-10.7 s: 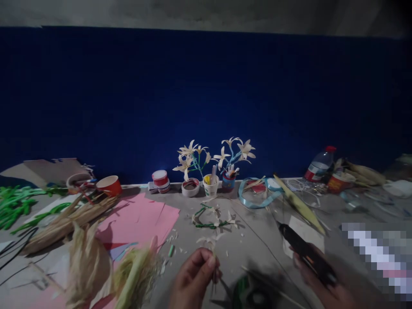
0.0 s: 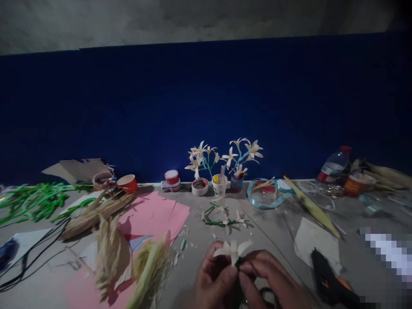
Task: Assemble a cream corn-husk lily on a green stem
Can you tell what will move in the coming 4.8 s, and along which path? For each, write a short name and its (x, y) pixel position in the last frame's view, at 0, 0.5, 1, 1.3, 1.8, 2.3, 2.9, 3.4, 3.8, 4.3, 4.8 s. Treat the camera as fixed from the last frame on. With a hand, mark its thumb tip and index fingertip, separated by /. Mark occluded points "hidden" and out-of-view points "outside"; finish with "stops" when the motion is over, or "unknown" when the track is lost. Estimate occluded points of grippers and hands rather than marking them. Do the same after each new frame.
cream corn-husk lily on a stem: (234, 252) (236, 255) (238, 252) (240, 254) (241, 253) (240, 251) (237, 248) (238, 244) (235, 243) (239, 248) (233, 254)
green floral tape strip: (237, 273) (235, 279) (233, 285) (232, 288) hidden hidden hidden (238, 254) (237, 253) (230, 285) (227, 292)
left hand: (235, 266)/(229, 261) (236, 270)/(236, 257) (241, 262)/(234, 257) (243, 268)/(236, 259) (240, 266)/(233, 259) (241, 260)/(235, 260) (236, 257)/(234, 260) (239, 256)/(234, 259) (239, 253)/(233, 259) (235, 256)/(233, 252) (238, 264)/(233, 259)

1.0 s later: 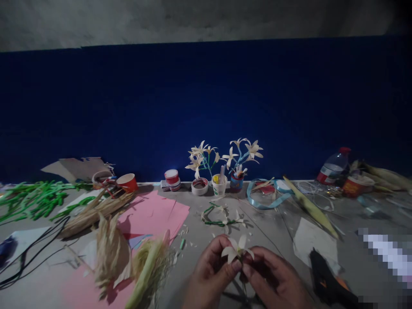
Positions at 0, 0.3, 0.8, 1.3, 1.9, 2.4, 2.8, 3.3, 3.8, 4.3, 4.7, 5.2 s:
cream corn-husk lily on a stem: (238, 251) (240, 254) (240, 253) (240, 251) (237, 247) (237, 243) (234, 242) (239, 247) (233, 253) (232, 253) stops
green floral tape strip: (233, 284) (232, 287) hidden hidden hidden (237, 254) (236, 253) (230, 284) (227, 290) (228, 291) (229, 288) (229, 287)
left hand: (241, 261)/(234, 256) (243, 267)/(236, 258) (240, 265)/(233, 258) (241, 259)/(235, 259) (236, 257)/(233, 259) (239, 255)/(234, 258) (239, 253)/(232, 258) (234, 255)/(232, 251) (238, 262)/(233, 258) (238, 265)/(238, 258) (237, 260)/(237, 255) (236, 258)/(237, 253)
right hand: (244, 263)/(241, 262) (238, 269)/(248, 273) (246, 267)/(247, 267) (250, 262)/(245, 265) (245, 259)/(240, 256) (245, 252)/(243, 258) (245, 251)/(242, 257) (243, 261)/(243, 262) (237, 265)/(242, 270) (240, 268)/(243, 271) (241, 266)/(239, 269) (241, 266)/(239, 269)

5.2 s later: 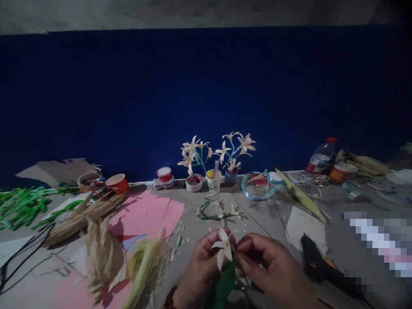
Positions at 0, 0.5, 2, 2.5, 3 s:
cream corn-husk lily on a stem: (225, 245) (229, 238) (237, 237) stops
green floral tape strip: (226, 280) (226, 273) (235, 249) (235, 245) (236, 245)
left hand: (232, 251)/(233, 246) (234, 249)/(229, 251) (247, 253)/(236, 259) (241, 247)/(239, 253) (241, 248)/(238, 254)
right hand: (237, 258)/(235, 261) (239, 246)/(238, 250) (242, 244)/(246, 255) (242, 244)/(246, 252) (243, 245)/(246, 251)

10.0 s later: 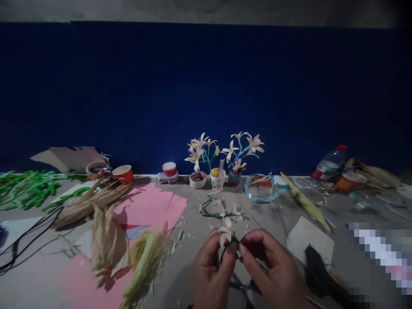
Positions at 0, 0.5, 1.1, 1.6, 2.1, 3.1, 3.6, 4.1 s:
green floral tape strip: (233, 241) (230, 238) (230, 239) (229, 239) (229, 241) (229, 236) (229, 233) (232, 238)
left hand: (235, 241)/(235, 247) (235, 240)/(232, 244) (233, 240)/(228, 240) (234, 240)/(229, 245) (235, 241)/(232, 245) (232, 238)/(227, 235) (233, 236)/(225, 233) (233, 240)/(229, 238)
right hand: (241, 245)/(242, 249) (239, 243)/(239, 248) (241, 245)/(241, 255) (241, 247)/(240, 257) (241, 245)/(240, 248) (240, 239)/(237, 251) (236, 238)/(233, 249) (241, 243)/(237, 253)

